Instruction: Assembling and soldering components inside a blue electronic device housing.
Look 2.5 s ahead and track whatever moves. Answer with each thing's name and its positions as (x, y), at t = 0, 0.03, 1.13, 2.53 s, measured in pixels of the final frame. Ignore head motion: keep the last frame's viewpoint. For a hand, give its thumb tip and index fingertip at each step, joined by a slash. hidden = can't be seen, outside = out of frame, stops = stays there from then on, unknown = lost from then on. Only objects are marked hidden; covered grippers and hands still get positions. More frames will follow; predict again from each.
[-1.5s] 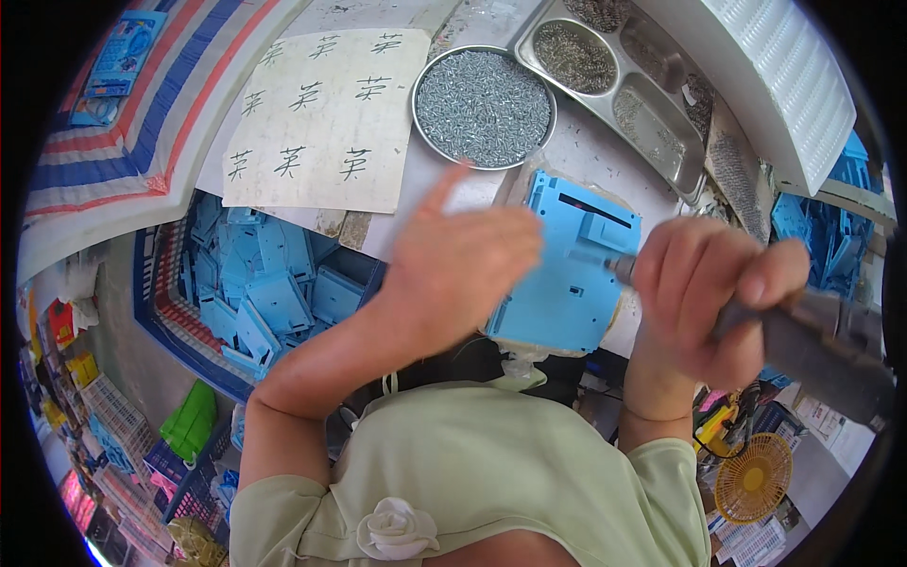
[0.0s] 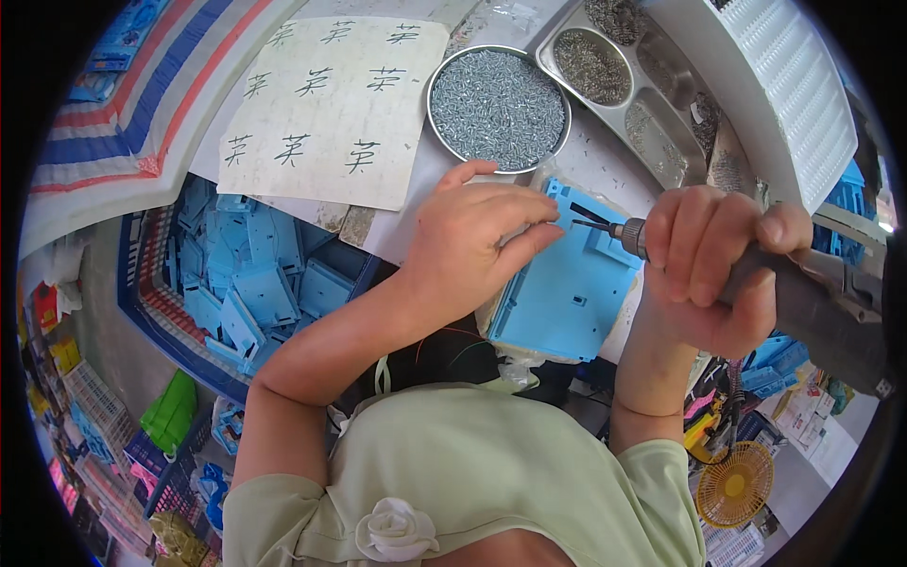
dark gray electric screwdriver: (787, 302) (784, 301) (738, 240) (718, 254)
left hand: (547, 235)/(544, 216) (550, 238)/(547, 218) (539, 273)/(546, 261) (537, 271)/(538, 266)
right hand: (760, 313)/(764, 213) (762, 323)/(767, 222) (654, 198)/(665, 150) (584, 219)/(612, 205)

